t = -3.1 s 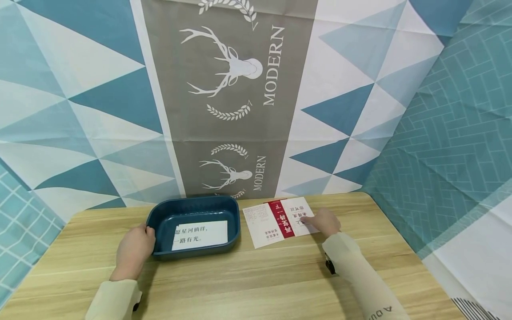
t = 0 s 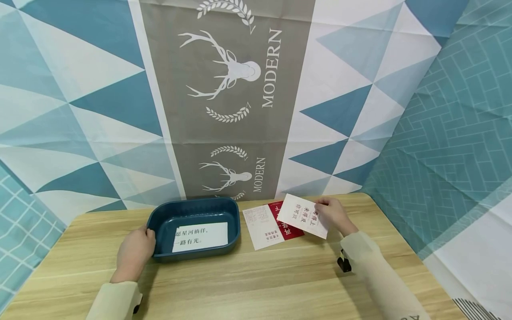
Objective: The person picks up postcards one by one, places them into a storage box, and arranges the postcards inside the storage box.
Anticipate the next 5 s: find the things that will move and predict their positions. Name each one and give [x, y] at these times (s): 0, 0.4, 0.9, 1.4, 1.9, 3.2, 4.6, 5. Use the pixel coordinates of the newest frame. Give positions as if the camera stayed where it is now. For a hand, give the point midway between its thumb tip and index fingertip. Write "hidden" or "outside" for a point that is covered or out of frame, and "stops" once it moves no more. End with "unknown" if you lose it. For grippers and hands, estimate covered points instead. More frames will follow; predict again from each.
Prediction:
white postcard with three lines of red text: [303, 216] [298, 219] [295, 221] [292, 222] [286, 221] [269, 220] [244, 219] [237, 219]
right hand: [313, 206] [304, 205] [298, 206] [294, 206] [288, 206] [270, 205] [245, 203] [238, 204]

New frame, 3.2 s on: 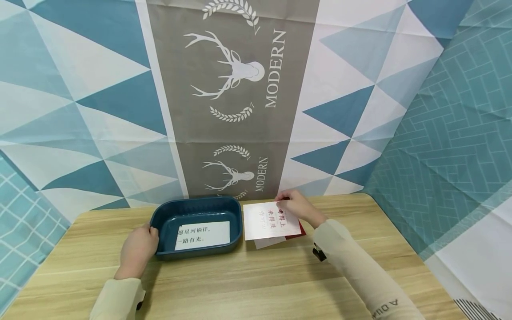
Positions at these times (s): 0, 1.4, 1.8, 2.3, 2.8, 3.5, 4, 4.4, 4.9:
white postcard with three lines of red text: [271, 220] [247, 218] [239, 218] [230, 219] [225, 218] [212, 221] [207, 223] [203, 227] [200, 231]
right hand: [273, 204] [248, 203] [241, 203] [232, 203] [227, 203] [215, 205] [209, 208] [204, 213] [201, 219]

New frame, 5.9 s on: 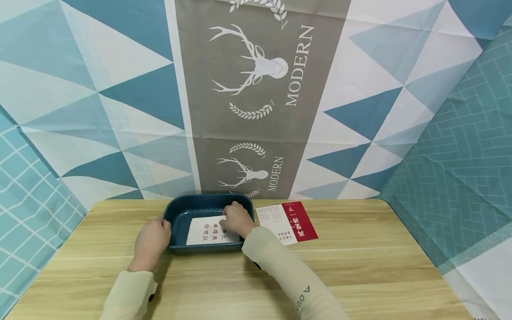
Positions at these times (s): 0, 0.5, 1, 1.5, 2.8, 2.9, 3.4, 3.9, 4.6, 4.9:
right hand: [216, 221] [216, 224] [216, 219] [222, 212] [273, 197] [277, 197] [292, 202] [300, 209] [303, 218] [302, 223]

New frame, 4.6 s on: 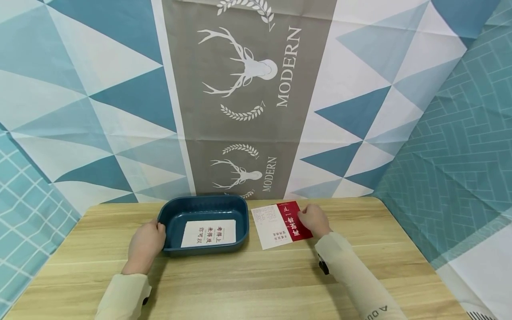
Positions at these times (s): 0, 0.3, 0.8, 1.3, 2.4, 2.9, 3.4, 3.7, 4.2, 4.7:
right hand: [297, 217] [297, 222] [291, 225] [293, 222] [297, 219] [310, 211] [309, 207] [303, 206] [291, 204] [281, 203]

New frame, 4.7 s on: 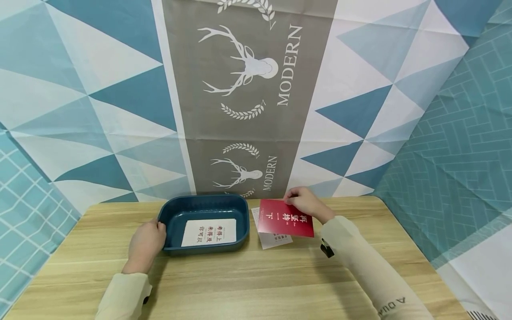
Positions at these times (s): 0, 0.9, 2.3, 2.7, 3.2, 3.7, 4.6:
red postcard with white text: [286, 218] [280, 217] [269, 217] [265, 217] [260, 217] [256, 217] [243, 216]
right hand: [281, 202] [274, 201] [263, 201] [259, 201] [254, 201] [250, 201] [236, 200]

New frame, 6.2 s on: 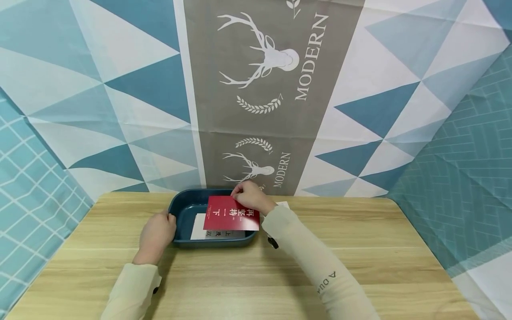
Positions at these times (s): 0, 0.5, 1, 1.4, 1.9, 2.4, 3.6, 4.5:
red postcard with white text: [232, 213] [228, 213] [223, 219] [220, 224] stops
right hand: [227, 198] [223, 198] [218, 205] [212, 214] [211, 219] [211, 219] [227, 205] [262, 200]

